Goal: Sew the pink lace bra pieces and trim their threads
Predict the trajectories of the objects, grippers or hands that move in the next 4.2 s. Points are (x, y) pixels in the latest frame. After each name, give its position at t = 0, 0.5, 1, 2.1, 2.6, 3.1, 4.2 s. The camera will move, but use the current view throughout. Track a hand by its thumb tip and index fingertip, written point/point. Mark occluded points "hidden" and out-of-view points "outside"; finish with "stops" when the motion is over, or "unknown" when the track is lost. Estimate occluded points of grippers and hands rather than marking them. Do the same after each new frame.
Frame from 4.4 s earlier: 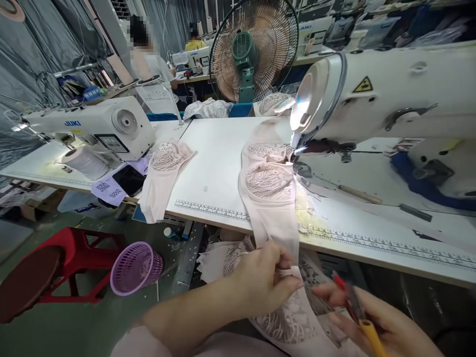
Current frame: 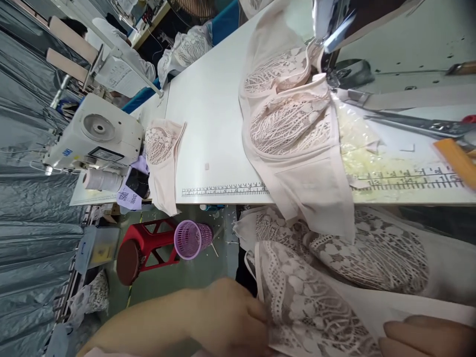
pink lace bra piece: (327, 307) (323, 314) (313, 300) (356, 303) (349, 299) (355, 305) (374, 300)
left hand: outside/(241, 346) outside/(236, 354) (273, 293)/(267, 303) (361, 330)/(359, 318) (344, 290)/(349, 296) (356, 299)/(348, 298) (297, 274)/(284, 275)

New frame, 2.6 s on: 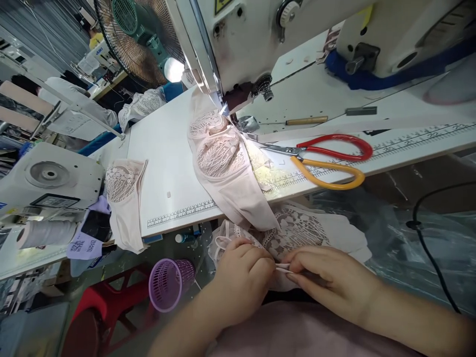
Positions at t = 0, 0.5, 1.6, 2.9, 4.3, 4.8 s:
scissors with red and yellow handles: (306, 156) (306, 156) (306, 156) (306, 156) hidden (358, 249)
pink lace bra piece: (280, 276) (284, 279) (287, 268) (307, 255) (313, 251) (306, 250)
left hand: (273, 268)/(277, 273) (282, 273)/(280, 276) (243, 267)/(240, 275) (302, 256)/(305, 244) (312, 228)/(305, 237) (306, 225)/(299, 234)
right hand: (291, 269)/(294, 283) (292, 271)/(296, 288) (353, 247)/(364, 250) (346, 242)/(346, 245) unknown

